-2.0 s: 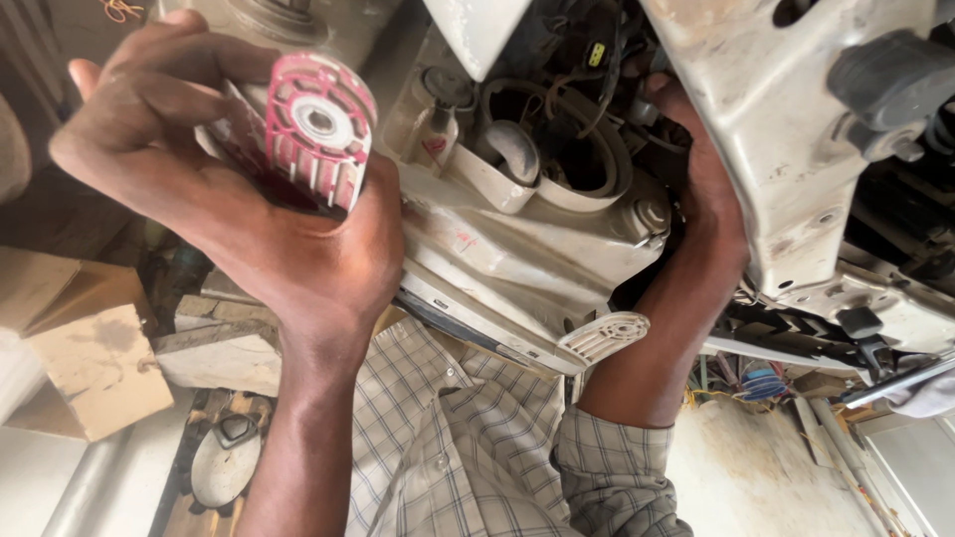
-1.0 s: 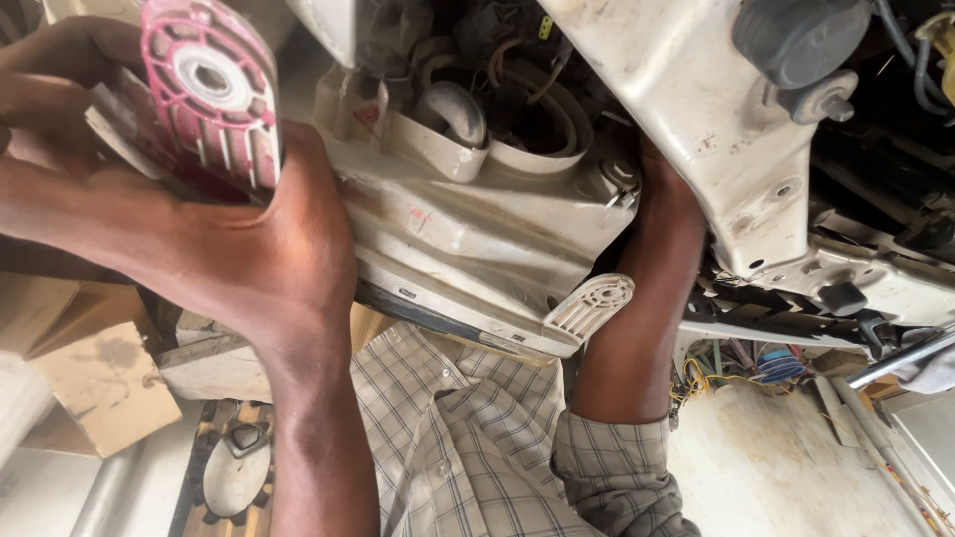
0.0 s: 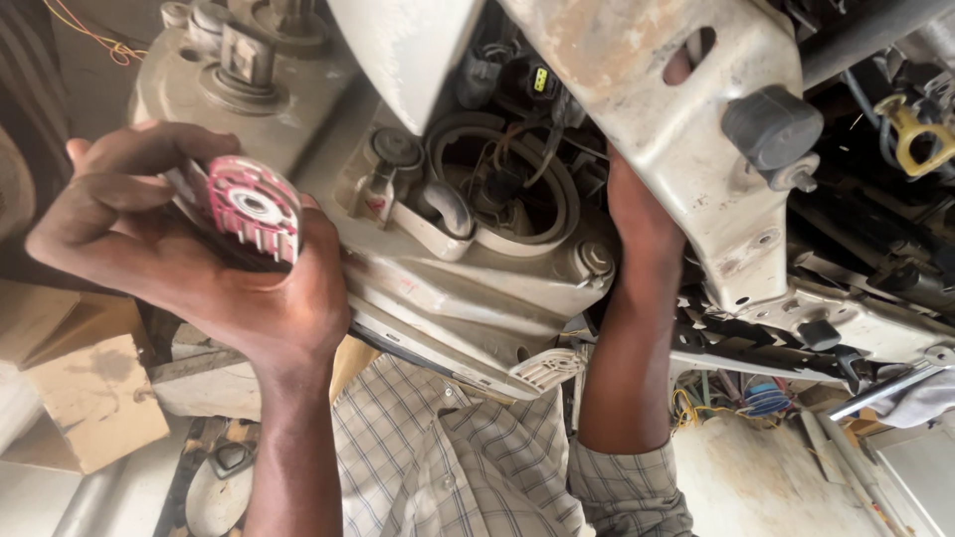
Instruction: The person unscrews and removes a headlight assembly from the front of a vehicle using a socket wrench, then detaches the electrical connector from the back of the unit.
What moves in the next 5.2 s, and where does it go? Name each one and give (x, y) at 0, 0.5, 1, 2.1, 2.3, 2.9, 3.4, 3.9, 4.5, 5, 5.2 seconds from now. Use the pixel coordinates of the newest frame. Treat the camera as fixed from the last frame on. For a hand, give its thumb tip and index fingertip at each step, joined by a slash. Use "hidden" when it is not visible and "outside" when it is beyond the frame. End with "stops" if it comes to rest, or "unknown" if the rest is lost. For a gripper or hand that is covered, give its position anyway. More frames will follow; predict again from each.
headlight assembly with yellowed lens and red mounting tab: (410, 231) (373, 259) (367, 261) (350, 259) (337, 257) (325, 227) (372, 271) (443, 239) (429, 258) (406, 208) (389, 221)
left hand: (272, 193)/(174, 214) (274, 186)/(143, 210) (294, 176)/(129, 194) (249, 216)/(104, 172) (245, 242)/(173, 223) (284, 229)/(216, 214) (263, 230)/(188, 189) (365, 144)/(273, 91) (343, 171)/(209, 98) (304, 154)/(165, 26) (233, 158)/(153, 18)
right hand: (608, 124)/(649, 78) (611, 39)/(641, 8) outside/(602, 10) (618, 17)/(630, 5) (553, 44)/(579, 6) (559, 20)/outside (623, 202)/(653, 147) (474, 313)/(547, 281) (485, 306)/(556, 298) (483, 296)/(554, 288) (476, 289)/(542, 282)

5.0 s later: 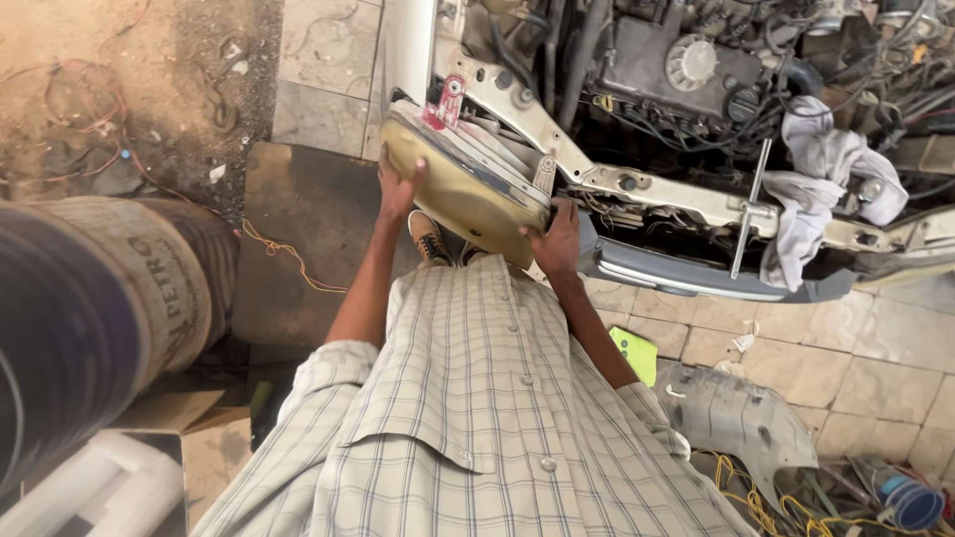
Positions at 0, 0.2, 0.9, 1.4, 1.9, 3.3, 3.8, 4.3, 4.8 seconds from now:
headlight assembly with yellowed lens and red mounting tab: (469, 179) (462, 187) (477, 182) (477, 180) (481, 176) (494, 150) (512, 164) (487, 172) (464, 149)
left hand: (425, 160)/(382, 140) (403, 150)/(380, 133) (423, 154)/(393, 102) (422, 154)/(400, 103) (421, 144)/(392, 83) (501, 180)/(511, 116) (499, 177)/(505, 116) (483, 192)/(501, 139) (517, 212)/(546, 158)
right hand: (520, 229)/(553, 201) (517, 233)/(549, 207) (537, 237)/(562, 241) (516, 250)/(496, 233) (517, 212)/(508, 193) (503, 200)/(496, 185) (556, 228)/(559, 225) (543, 222)/(573, 188) (546, 225)/(572, 181)

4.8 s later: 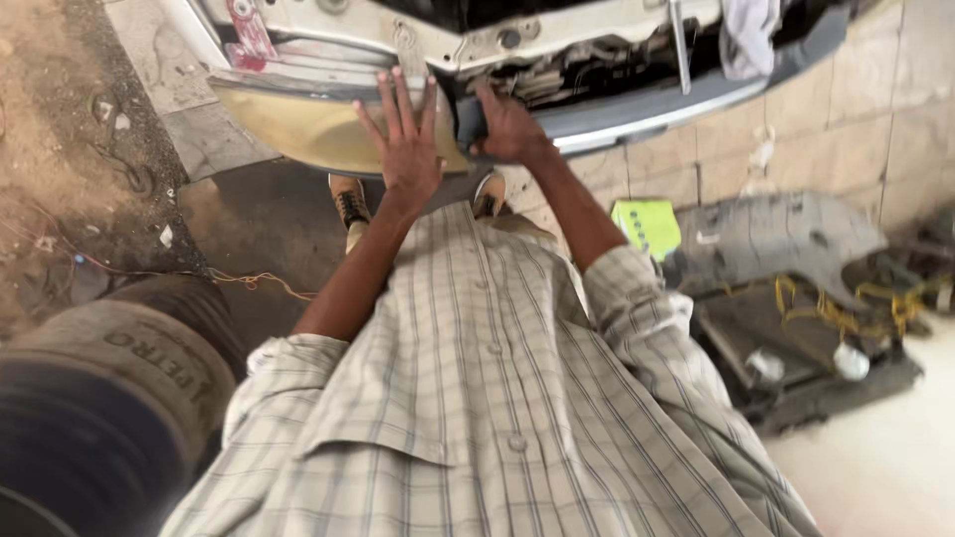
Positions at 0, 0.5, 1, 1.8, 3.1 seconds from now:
headlight assembly with yellowed lens and red mounting tab: (331, 107) (320, 105) (327, 136) (372, 137) (351, 130)
left hand: (433, 146)/(424, 69) (431, 143)/(416, 61) (403, 160)/(364, 92) (325, 131)/(238, 105) (305, 124)/(224, 99)
right hand: (473, 144)/(475, 78) (468, 175)/(466, 119) (463, 155)/(475, 106) (451, 151)/(478, 120) (433, 141)/(457, 106)

